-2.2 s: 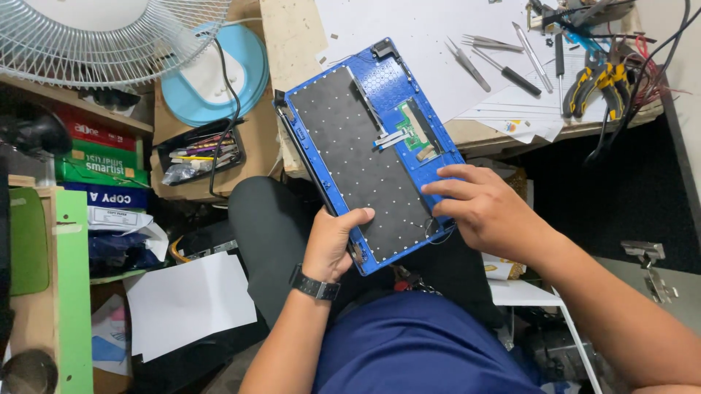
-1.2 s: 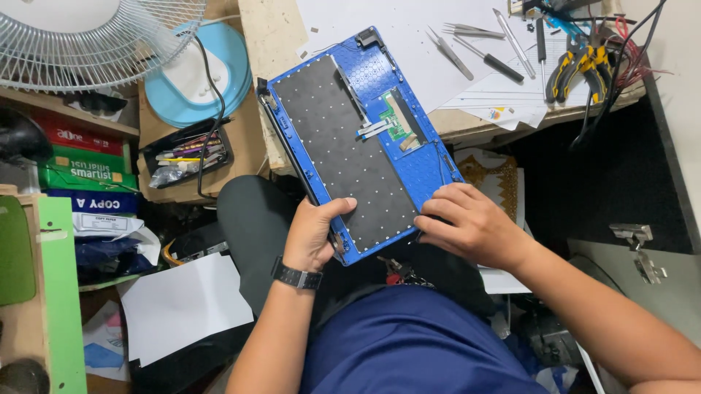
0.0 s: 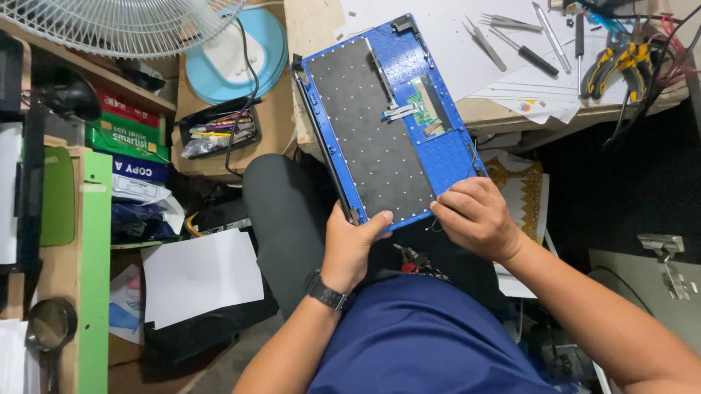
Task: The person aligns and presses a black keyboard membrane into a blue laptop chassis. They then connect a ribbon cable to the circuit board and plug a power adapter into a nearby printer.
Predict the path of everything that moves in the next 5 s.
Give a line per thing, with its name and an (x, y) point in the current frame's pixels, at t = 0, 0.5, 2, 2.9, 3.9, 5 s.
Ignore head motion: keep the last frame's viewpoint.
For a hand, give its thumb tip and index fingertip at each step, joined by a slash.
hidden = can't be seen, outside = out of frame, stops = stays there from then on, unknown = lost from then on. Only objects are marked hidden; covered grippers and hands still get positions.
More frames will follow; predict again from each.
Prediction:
blue laptop chassis with black keyboard membrane: (389, 126) (391, 128) (393, 127) (371, 136) (373, 141) (377, 141)
left hand: (388, 214)/(372, 194) (387, 208)/(372, 187) (363, 203)/(360, 179) (366, 227)/(355, 209) (366, 233)/(359, 218) (366, 231)/(358, 214)
right hand: (441, 214)/(433, 207) (422, 218)/(413, 209) (422, 202)/(412, 187) (390, 187)/(397, 152) (364, 123)/(369, 111) (365, 89)/(360, 63)

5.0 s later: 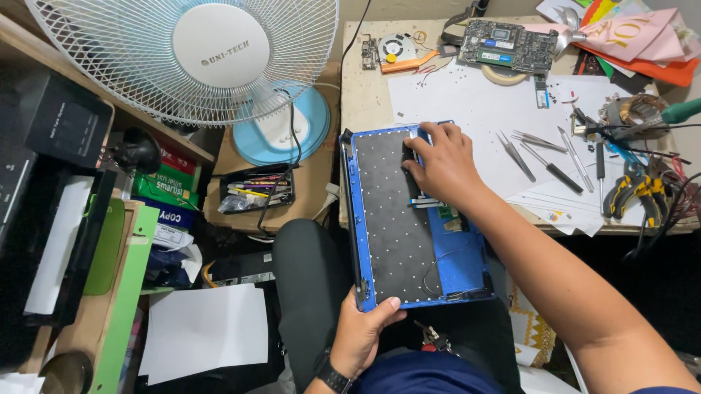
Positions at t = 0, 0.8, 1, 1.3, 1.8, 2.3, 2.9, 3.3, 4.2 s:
blue laptop chassis with black keyboard membrane: (414, 214) (414, 213) (414, 214) (415, 215) (400, 205) (388, 184) (411, 184) (418, 186) (428, 182)
left hand: (395, 299)/(388, 280) (390, 295)/(386, 274) (389, 295)/(385, 271) (386, 295)/(381, 270) (354, 273)/(355, 255) (308, 198)/(311, 178) (328, 161)/(331, 148) (336, 162)/(332, 146) (416, 218)/(408, 188)
right hand: (408, 166)/(407, 145) (460, 134)/(453, 120) (452, 126)/(449, 120) (448, 125)/(447, 124) (447, 117)/(457, 123) (486, 144)/(488, 156) (506, 198)/(512, 205) (512, 206)/(523, 209) (444, 206)/(450, 185)

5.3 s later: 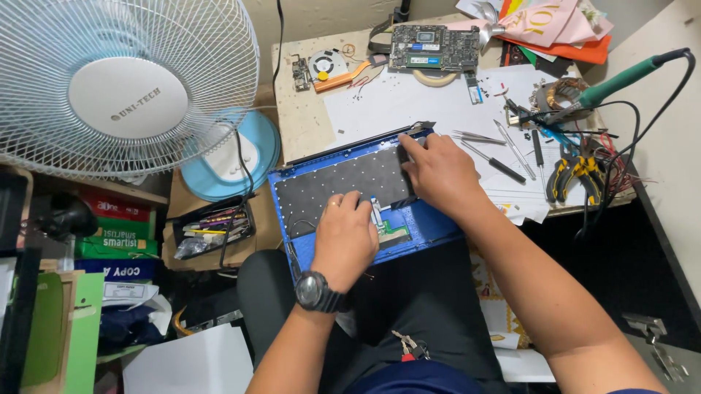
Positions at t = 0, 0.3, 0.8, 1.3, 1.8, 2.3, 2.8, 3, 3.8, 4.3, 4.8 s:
blue laptop chassis with black keyboard membrane: (364, 199) (369, 205) (373, 203) (369, 203) (374, 200) (385, 200) (379, 201) (376, 202) (377, 202) stops
left hand: (369, 223)/(368, 211) (367, 202)/(362, 169) (368, 206)/(363, 170) (368, 209)/(360, 170) (370, 208)/(361, 168) (378, 211)/(347, 168) (372, 213)/(352, 171) (371, 214)/(351, 172) (359, 209)/(350, 173) (362, 209)/(348, 179) (362, 208)/(349, 178)
right hand: (406, 168)/(402, 140) (390, 183)/(403, 153) (428, 192)/(402, 152) (437, 190)/(413, 155) (440, 188)/(401, 155) (436, 194)/(406, 154) (430, 194)/(402, 157) (405, 200)/(383, 163) (403, 198)/(384, 164) (407, 198)/(390, 170) (400, 185)/(391, 164)

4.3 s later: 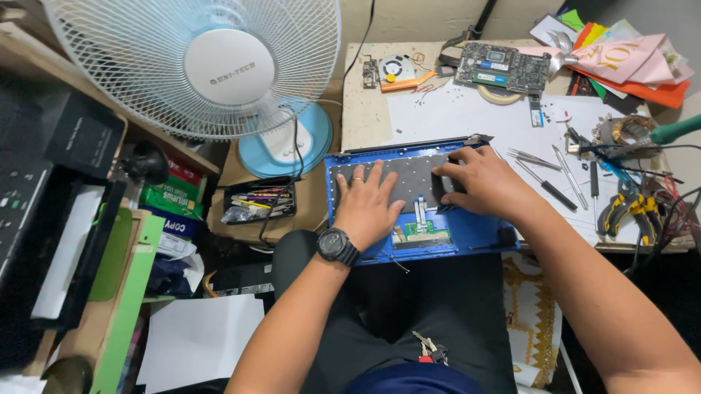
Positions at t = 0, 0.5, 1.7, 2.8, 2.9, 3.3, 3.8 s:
blue laptop chassis with black keyboard membrane: (418, 199) (419, 198) (383, 208) stops
left hand: (402, 206)/(392, 174) (401, 204)/(394, 174) (333, 266)/(331, 271) (420, 282)/(416, 279) (421, 280)/(417, 278) (423, 280)/(419, 277) (432, 285)/(429, 280)
right hand: (447, 202)/(435, 172) (443, 189)/(437, 167) (368, 221)/(363, 208) (631, 156)/(629, 135) (604, 154)/(607, 137) (639, 140)/(639, 133) outside

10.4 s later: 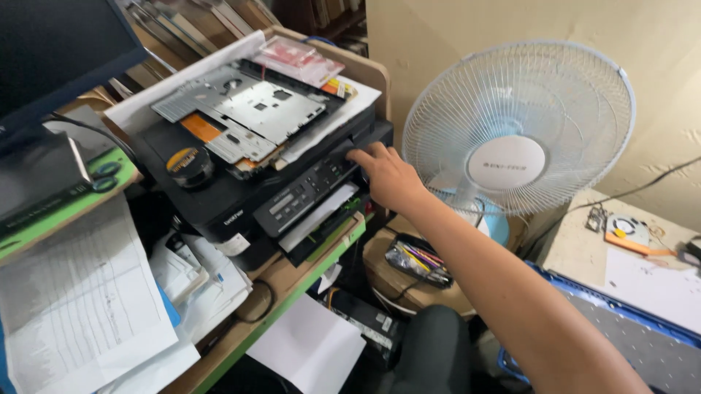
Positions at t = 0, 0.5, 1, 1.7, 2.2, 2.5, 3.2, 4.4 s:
right hand: (377, 180)/(350, 157) (452, 275)/(445, 249) outside outside outside outside outside outside

